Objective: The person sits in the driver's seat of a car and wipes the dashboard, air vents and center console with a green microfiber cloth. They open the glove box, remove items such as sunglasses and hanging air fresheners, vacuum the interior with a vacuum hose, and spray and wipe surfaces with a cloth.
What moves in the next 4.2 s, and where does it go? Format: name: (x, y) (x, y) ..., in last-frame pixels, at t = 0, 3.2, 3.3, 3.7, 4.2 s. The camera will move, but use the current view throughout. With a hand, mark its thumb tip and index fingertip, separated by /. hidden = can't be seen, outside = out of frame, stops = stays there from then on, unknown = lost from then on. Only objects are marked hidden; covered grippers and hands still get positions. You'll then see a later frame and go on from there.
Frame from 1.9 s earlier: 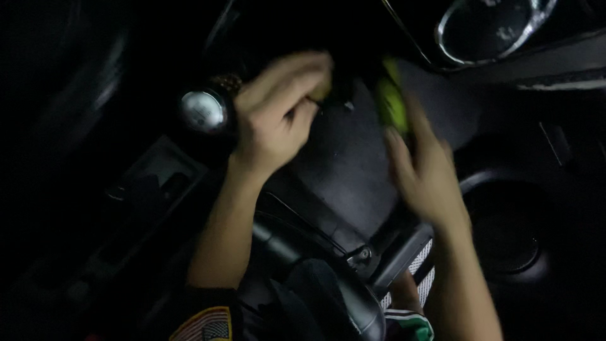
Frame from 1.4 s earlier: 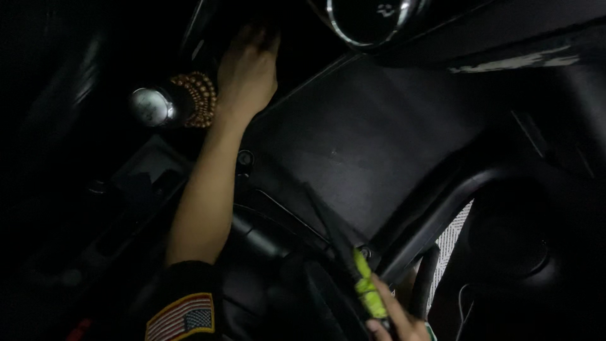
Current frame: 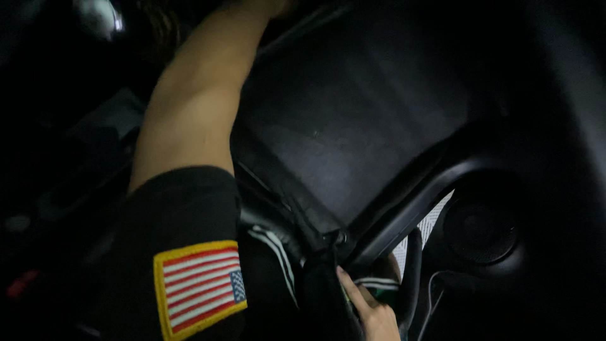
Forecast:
black vacuum hose with green-collared crevice nozzle: (345, 290) (312, 252) (316, 252) (357, 249) (389, 145)
right hand: (356, 304)/(343, 267) (352, 283)/(353, 280) (352, 271)/(351, 271) (365, 266)/(368, 232) (387, 152)/(403, 134)

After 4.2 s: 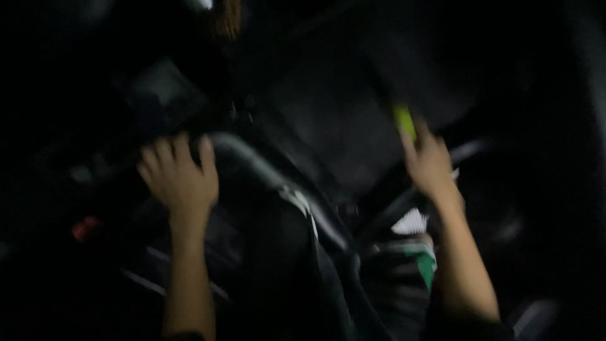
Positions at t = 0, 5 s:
black vacuum hose with green-collared crevice nozzle: (404, 123) (438, 152)
right hand: (403, 129)/(417, 113) (424, 141)/(449, 143)

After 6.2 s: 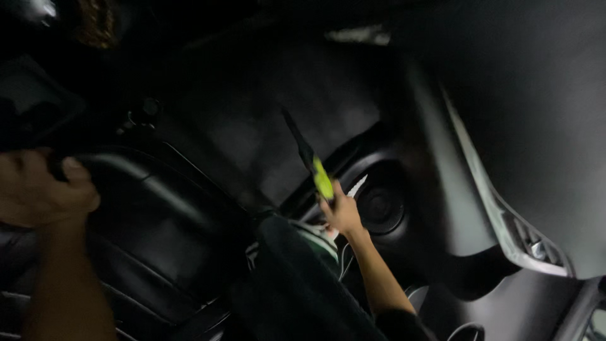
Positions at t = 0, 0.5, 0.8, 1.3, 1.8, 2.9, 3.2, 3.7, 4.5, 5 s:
black vacuum hose with green-collared crevice nozzle: (323, 182) (323, 263) (277, 282) (266, 280) (267, 272) (288, 306) (210, 325) (262, 294) stops
gray glove box door: (445, 180) (445, 180) (445, 180) (432, 143) (402, 125) (373, 186) stops
dark blue-gray microfiber cloth: (298, 284) (298, 284) (298, 284) (298, 284) (298, 284) (298, 284) outside (405, 277) (376, 215) (377, 228)
left hand: (66, 158)/(43, 157) (61, 140)/(43, 144) (163, 138)/(157, 115) (399, 45)/(364, 37) (384, 53)/(372, 47) (235, 289)/(260, 270) (130, 300)/(145, 267) (156, 189)/(166, 150) (246, 195)/(255, 159) (237, 185)/(250, 149)
right hand: (318, 196)/(325, 177) (313, 259)/(324, 255) (276, 285)/(286, 277) (259, 270)/(271, 266) (261, 265)/(272, 261) outside outside (387, 259)/(398, 239) (377, 199)/(373, 187) (380, 231)/(375, 213)

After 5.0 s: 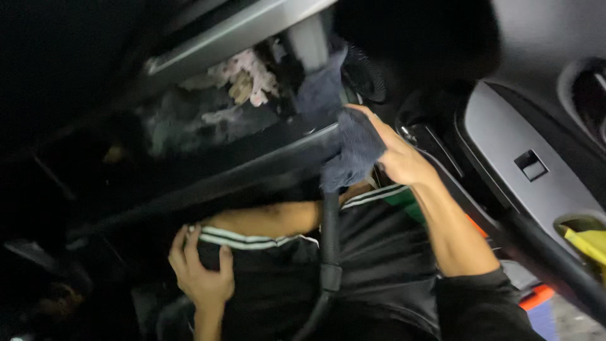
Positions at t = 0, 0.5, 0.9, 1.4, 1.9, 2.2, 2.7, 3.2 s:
dark blue-gray microfiber cloth: (343, 133) (316, 86) (313, 70) (308, 43) (314, 42) (319, 41) (325, 47) (329, 54)
bunch of pink-white floral strips and packets: (248, 79) (248, 79) (248, 79) (248, 79) (248, 79) (248, 79) (269, 49) (276, 41)
left hand: (225, 246)/(196, 226) (222, 246)/(194, 227) (229, 242)/(201, 222) (234, 223)/(203, 204) (238, 232)/(207, 217) (226, 245)/(197, 231) (269, 81)/(260, 4) (262, 36)/outside
right hand: (352, 127)/(341, 111) (279, 47)/outside (296, 35)/(300, 2) (308, 46)/(298, 30) (305, 56)/(296, 28) (332, 86)/(317, 49) (330, 82)/(316, 38) (329, 76)/(317, 48)

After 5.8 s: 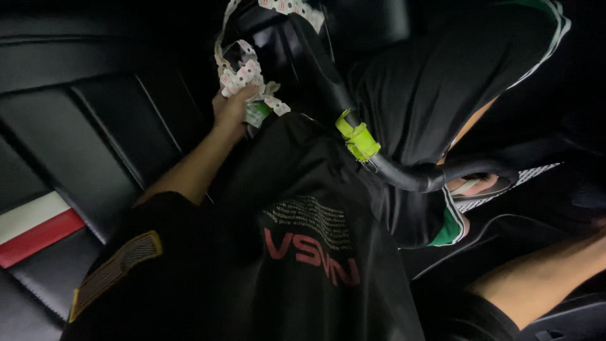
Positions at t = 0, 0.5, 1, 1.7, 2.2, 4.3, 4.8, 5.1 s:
small white container and dark jar bunch: hidden hidden hidden outside outside outside (266, 25) (266, 25)
left hand: (253, 87)/(246, 77) (222, 63)/(212, 72) (249, 53)/(232, 11) outside outside (278, 27)/outside unknown

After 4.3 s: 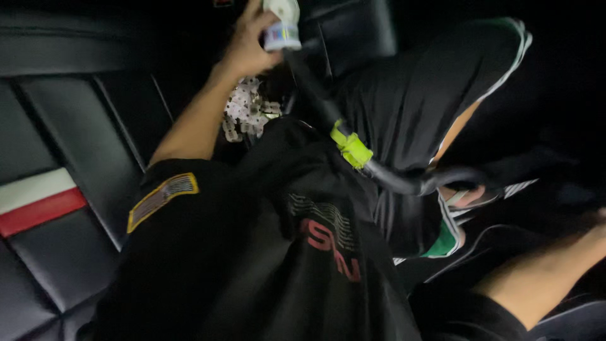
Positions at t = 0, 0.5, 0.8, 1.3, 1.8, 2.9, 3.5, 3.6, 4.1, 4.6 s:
dark blue-gray microfiber cloth: hidden hidden hidden (575, 223) (392, 242) (402, 244) (389, 254) (398, 263) outside (584, 119)
bunch of pink-white floral strips and packets: (246, 109) (246, 109) (249, 103) (261, 98) hidden hidden hidden hidden hidden hidden
small white container and dark jar bunch: (281, 25) (279, 49) stops
small black clip-like trinket: hidden hidden hidden hidden outside outside (582, 83) (558, 94) (511, 143) (530, 129)

